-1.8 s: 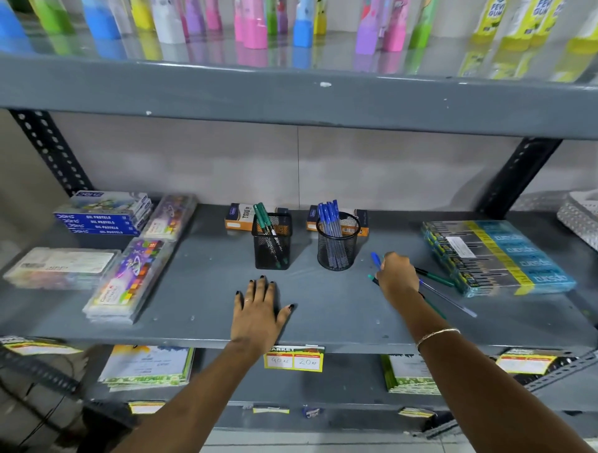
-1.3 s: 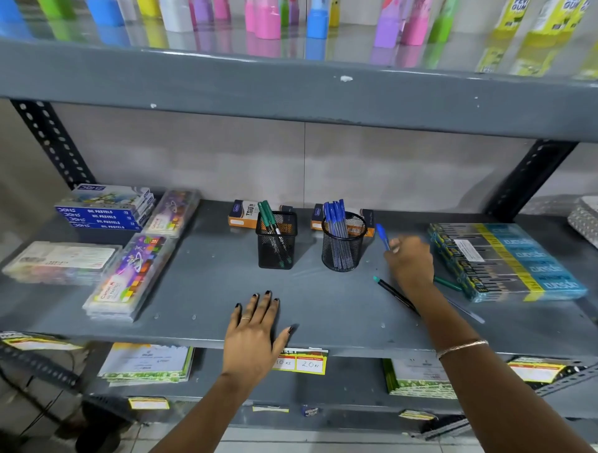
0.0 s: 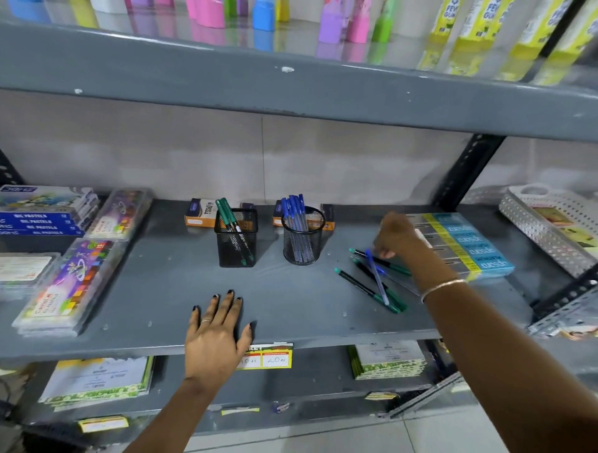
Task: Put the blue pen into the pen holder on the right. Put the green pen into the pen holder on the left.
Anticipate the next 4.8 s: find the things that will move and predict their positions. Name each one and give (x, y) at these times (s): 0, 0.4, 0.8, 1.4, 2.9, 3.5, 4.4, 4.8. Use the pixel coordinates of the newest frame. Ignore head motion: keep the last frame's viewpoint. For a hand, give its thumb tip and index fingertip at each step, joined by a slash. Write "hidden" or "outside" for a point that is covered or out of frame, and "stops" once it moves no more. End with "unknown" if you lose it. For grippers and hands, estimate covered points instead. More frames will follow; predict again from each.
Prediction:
blue ballpoint pen: (377, 276) (375, 278) (366, 251) (299, 214) hidden hidden hidden hidden
green-capped black pen: (366, 290) (366, 290) (366, 290) hidden (321, 297) (321, 297) (249, 184) (226, 205)
left hand: (247, 312)/(231, 310) (244, 311)/(231, 314) (241, 316)/(233, 314) (242, 327)/(233, 313) stops
right hand: (379, 249)/(380, 250) (376, 271)/(383, 261) (367, 238)/(365, 238) (303, 209)/(305, 204) (336, 276)/(331, 269) (327, 281)/(328, 267) (253, 189)/(251, 183) (233, 205)/(237, 199)

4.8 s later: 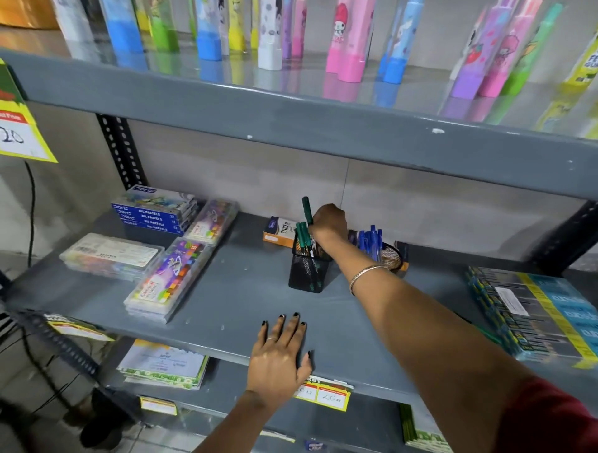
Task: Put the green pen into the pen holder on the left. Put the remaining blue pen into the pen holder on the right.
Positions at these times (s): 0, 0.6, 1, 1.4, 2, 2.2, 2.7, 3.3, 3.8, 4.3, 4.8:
green-capped black pen: hidden hidden hidden (458, 341) (420, 335) (409, 333) (423, 320) (325, 223) (307, 244) hidden hidden
blue ballpoint pen: (493, 357) (493, 357) (493, 357) (493, 357) (493, 357) (493, 357) (493, 357) hidden hidden hidden (482, 348)
left hand: (306, 351)/(299, 333) (306, 352)/(299, 335) (303, 353)/(297, 335) (304, 352)/(296, 334) (317, 340)/(299, 309) (315, 336)/(297, 303) (299, 334)/(282, 327) (287, 342)/(273, 327) (285, 344)/(273, 328) (287, 343)/(277, 328) (306, 347)/(300, 333)
right hand: (312, 230)/(316, 225) (333, 231)/(331, 225) (437, 296)/(435, 298) (458, 327)/(458, 319) (427, 329)/(418, 322) (414, 324)/(408, 321) (426, 324)/(426, 318) (327, 236)/(326, 232) (319, 241)/(318, 236) (400, 244)/(392, 240) (491, 328)/(483, 320)

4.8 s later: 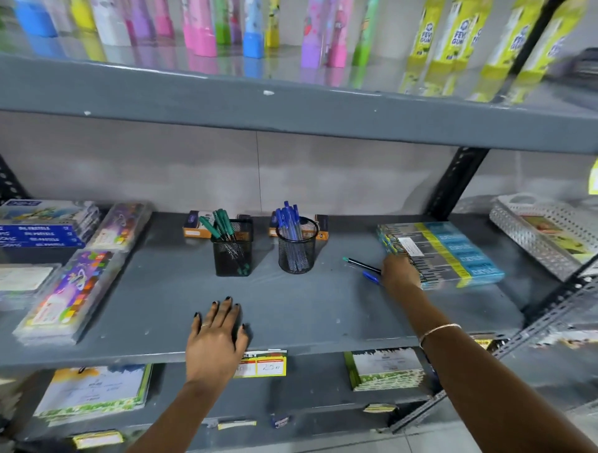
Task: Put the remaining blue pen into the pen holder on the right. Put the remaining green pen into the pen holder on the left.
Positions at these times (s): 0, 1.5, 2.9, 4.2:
blue ballpoint pen: (391, 289) (295, 231) hidden hidden
green-capped black pen: (374, 269) (374, 269) (374, 269) (341, 274)
right hand: (395, 271)/(390, 266) (307, 219)/(304, 214) (257, 200)/(261, 202) (345, 271)/(350, 264)

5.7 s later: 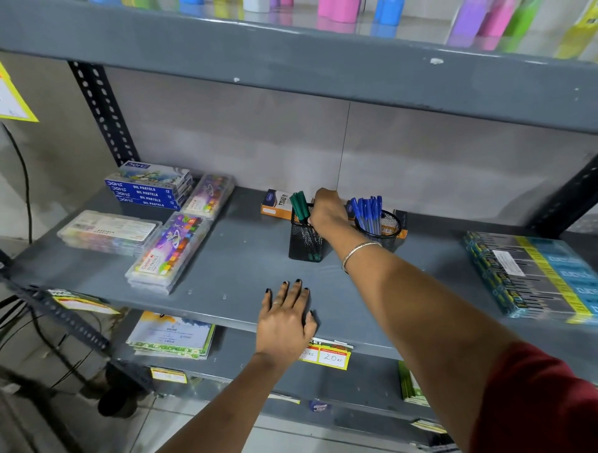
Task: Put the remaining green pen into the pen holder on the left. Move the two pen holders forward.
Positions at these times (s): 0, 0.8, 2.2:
square black mesh pen holder: (307, 234) (311, 230) (311, 276)
round black mesh pen holder: (376, 235) (376, 240) (395, 302)
left hand: (308, 314)/(303, 302) (333, 248)/(284, 222) (332, 299)/(296, 286)
right hand: (323, 213)/(322, 204) (363, 231)/(399, 218) (371, 303)/(414, 282)

